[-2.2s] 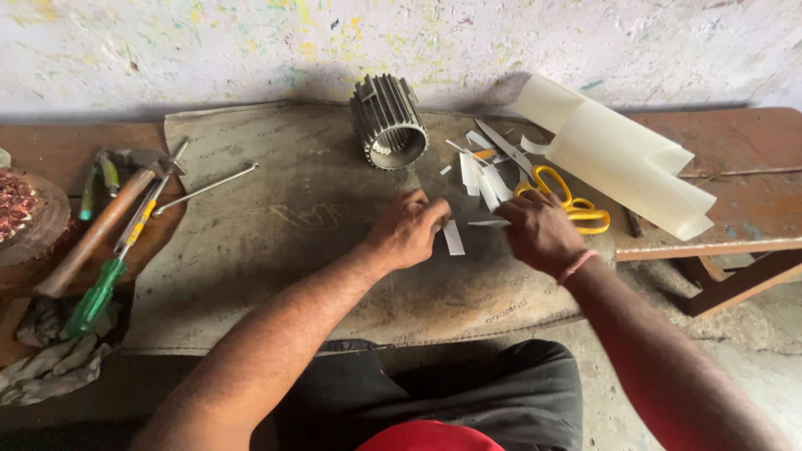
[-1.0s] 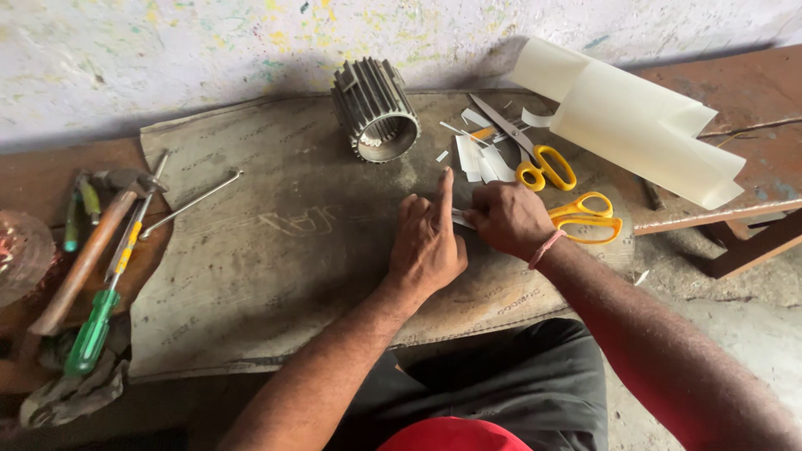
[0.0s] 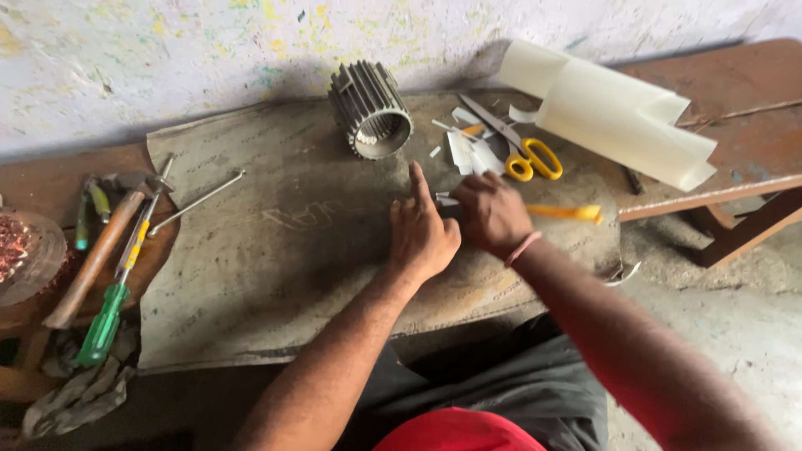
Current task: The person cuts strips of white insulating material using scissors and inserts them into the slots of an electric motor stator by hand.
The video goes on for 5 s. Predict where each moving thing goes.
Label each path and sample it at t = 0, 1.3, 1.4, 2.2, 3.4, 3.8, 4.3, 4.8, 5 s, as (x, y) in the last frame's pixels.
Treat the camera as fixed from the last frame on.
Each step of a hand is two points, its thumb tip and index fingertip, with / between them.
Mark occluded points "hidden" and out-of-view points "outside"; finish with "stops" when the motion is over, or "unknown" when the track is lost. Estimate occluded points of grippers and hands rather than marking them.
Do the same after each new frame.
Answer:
white insulation strip: (445, 199) (451, 196) (450, 190) (434, 205) (383, 187) hidden hidden hidden hidden
left hand: (448, 221)/(408, 163) (440, 205)/(443, 186) (441, 201)/(438, 192) (424, 207)/(410, 171) (380, 183)/(381, 183) (339, 84)/(310, 66) (339, 103)/(328, 101) stops
right hand: (464, 209)/(457, 203) (421, 362)/(416, 322) (435, 338)/(430, 300) (430, 217)/(425, 188) (393, 197)/(385, 179) (389, 137)/(393, 126) (385, 140)/(389, 132) (381, 134)/(385, 129) (382, 132)/(384, 126)

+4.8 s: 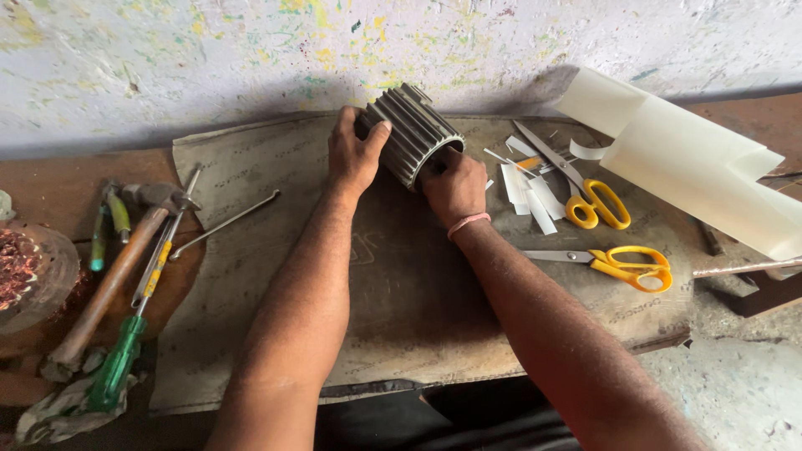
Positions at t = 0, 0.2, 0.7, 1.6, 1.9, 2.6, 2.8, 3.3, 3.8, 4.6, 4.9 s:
left hand: (386, 123)/(369, 120) (387, 123)/(368, 120) (385, 123)/(368, 119) (445, 151)/(448, 145) (438, 146)/(445, 145) (434, 148)/(439, 153) (433, 147)/(439, 148) (392, 115)/(367, 93) (391, 117)/(371, 99) stops
right hand: (426, 163)/(430, 156) (426, 160)/(429, 153) (423, 167)/(419, 157) (448, 167)/(448, 143) (446, 168)/(450, 129) (458, 166)/(445, 148) (453, 162)/(449, 147) (436, 172)/(443, 163) (436, 166)/(436, 155) (426, 170)/(423, 164) (432, 174)/(426, 162)

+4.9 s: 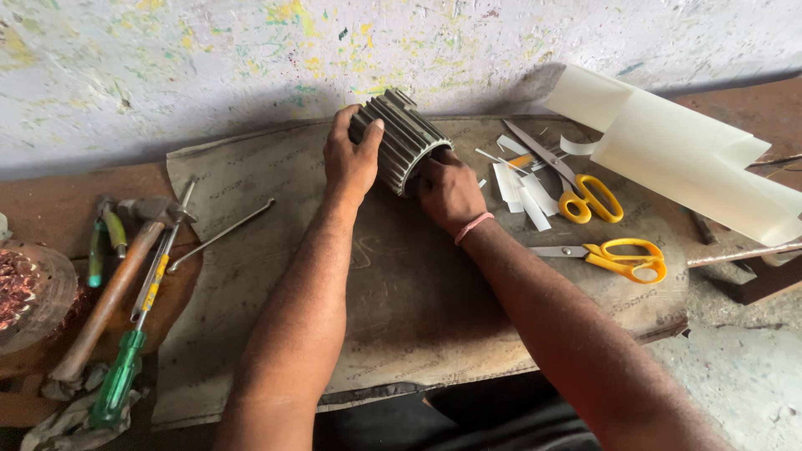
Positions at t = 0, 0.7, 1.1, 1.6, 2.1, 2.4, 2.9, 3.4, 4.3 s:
left hand: (379, 123)/(359, 107) (377, 123)/(359, 108) (378, 123)/(360, 107) (378, 122)/(361, 106) (378, 121)/(363, 106) (377, 124)/(368, 111) (375, 123)/(372, 118) stops
right hand: (423, 178)/(416, 166) (418, 187)/(422, 174) (421, 185)/(422, 170) (419, 182)/(425, 171) (423, 182)/(426, 167) (439, 173)/(457, 123) (428, 177)/(450, 145) (439, 165)/(453, 157) (425, 181)/(418, 168)

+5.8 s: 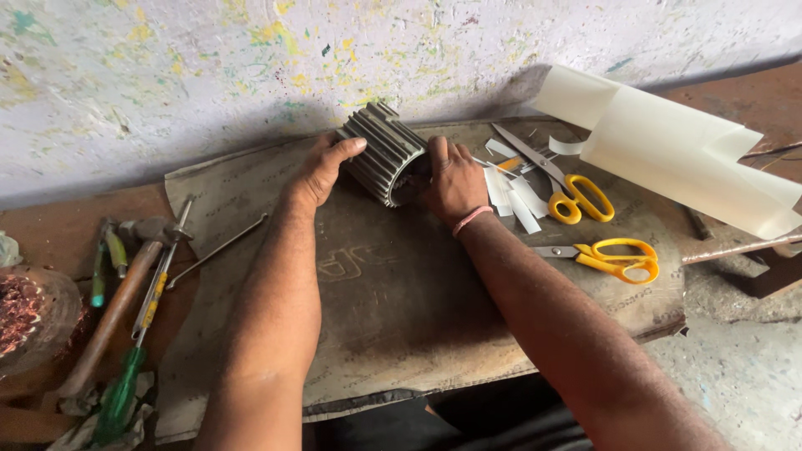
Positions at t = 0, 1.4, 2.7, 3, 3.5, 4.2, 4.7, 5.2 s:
ribbed metal motor stator: (387, 153) (387, 152) (394, 152) (394, 152) (390, 158) (398, 197) (393, 186) (394, 186)
yellow-handled scissors: (580, 254) (580, 254) (580, 254) (580, 254) (580, 254) (580, 254) (580, 257) (492, 273)
left hand: (360, 144)/(368, 133) (361, 145)/(365, 129) (359, 142)/(371, 135) (361, 143)/(369, 131) (391, 174)/(344, 150) (395, 144)/(377, 122) (389, 148)/(357, 126) (394, 144)/(352, 121)
right hand: (414, 177)/(433, 150) (419, 173)/(431, 145) (406, 176)/(436, 160) (408, 176)/(437, 160) (466, 141)/(473, 137) (462, 156)/(462, 151) (573, 269)/(560, 264) (473, 267)/(458, 247)

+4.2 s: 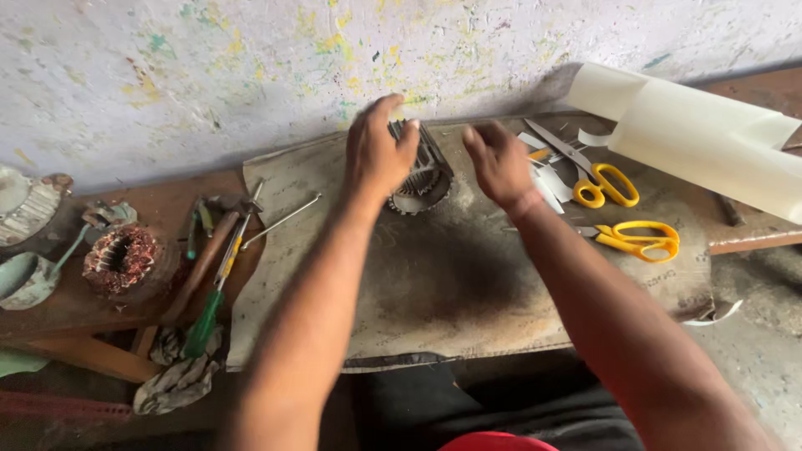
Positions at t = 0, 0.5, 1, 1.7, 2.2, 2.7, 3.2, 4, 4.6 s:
yellow-handled scissors: (600, 234) (591, 236) (505, 250) (470, 239) (468, 232) (467, 225) (460, 234) (480, 238) (470, 237)
left hand: (411, 123)/(397, 107) (409, 132)/(385, 116) (415, 129)/(382, 113) (432, 164)/(417, 134) (431, 169)/(417, 134) (431, 171)/(418, 137) (430, 168)/(419, 135) (449, 166)/(424, 132) (450, 168)/(422, 136)
right hand: (466, 132)/(471, 132) (568, 233)/(557, 229) (477, 230)/(465, 215) (447, 211)/(440, 194) (446, 207)/(438, 194) (442, 214)/(447, 202) (437, 204)/(429, 191) (452, 211)/(449, 191) (447, 219)/(439, 196)

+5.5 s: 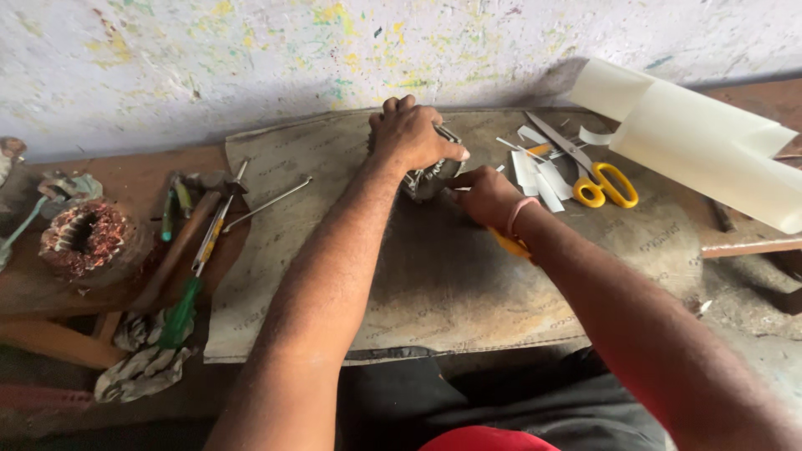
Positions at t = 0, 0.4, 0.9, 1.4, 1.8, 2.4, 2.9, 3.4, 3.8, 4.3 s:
ribbed metal motor stator: (422, 155) (425, 153) (425, 155) (428, 154) (429, 158) (427, 151) (431, 155) (452, 144) (449, 149) (436, 143)
yellow-handled scissors: (486, 219) (503, 207) (497, 207) (493, 217) (499, 217) (568, 213) stops
left hand: (464, 159)/(438, 122) (464, 160)/(437, 122) (459, 163)/(439, 125) (466, 159)/(442, 122) (477, 132)/(442, 120) (441, 94)/(405, 63) (459, 134)/(391, 98) (436, 145)/(496, 120) (468, 161)/(463, 120) (427, 114)/(408, 118)
right hand: (452, 193)/(444, 182) (459, 202)/(454, 180) (465, 201)/(456, 183) (463, 196)/(452, 188) (460, 192)/(455, 181) (504, 217)/(505, 202) (495, 227)/(501, 227) (499, 224)/(506, 227) (497, 225)/(506, 226) (469, 191)/(464, 178)

